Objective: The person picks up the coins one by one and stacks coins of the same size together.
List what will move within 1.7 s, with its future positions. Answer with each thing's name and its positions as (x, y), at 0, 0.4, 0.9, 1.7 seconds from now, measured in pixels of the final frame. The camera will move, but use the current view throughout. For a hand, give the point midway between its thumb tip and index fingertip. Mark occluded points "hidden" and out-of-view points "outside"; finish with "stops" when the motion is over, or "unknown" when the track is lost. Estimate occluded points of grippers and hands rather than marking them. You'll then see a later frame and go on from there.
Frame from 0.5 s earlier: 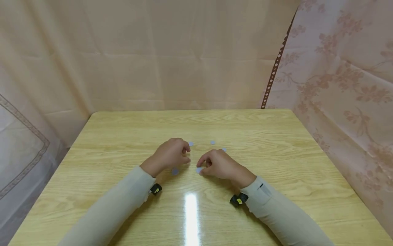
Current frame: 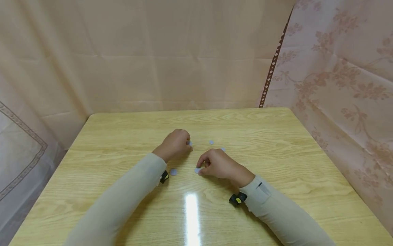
medium silver coin: (190, 143) (190, 144) (190, 145) (195, 164)
left hand: (190, 149) (191, 147) (190, 147) (194, 165)

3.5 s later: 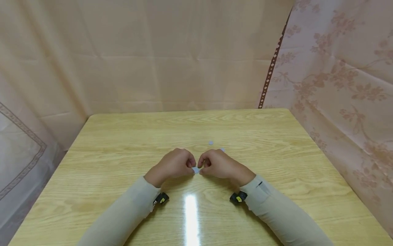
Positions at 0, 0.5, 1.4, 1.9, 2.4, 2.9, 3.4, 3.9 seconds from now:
small silver coin: (222, 150) (222, 151) (221, 154) (219, 164) (220, 168) stops
small silver coin: (211, 143) (211, 143) (211, 143) (211, 143) (211, 143) (212, 147) (212, 148) (213, 156)
left hand: (195, 170) (197, 172) (197, 169) (204, 146) (211, 143) (212, 147) (212, 149) (212, 156)
right hand: (200, 170) (216, 151) (221, 154) (219, 165) (220, 171) stops

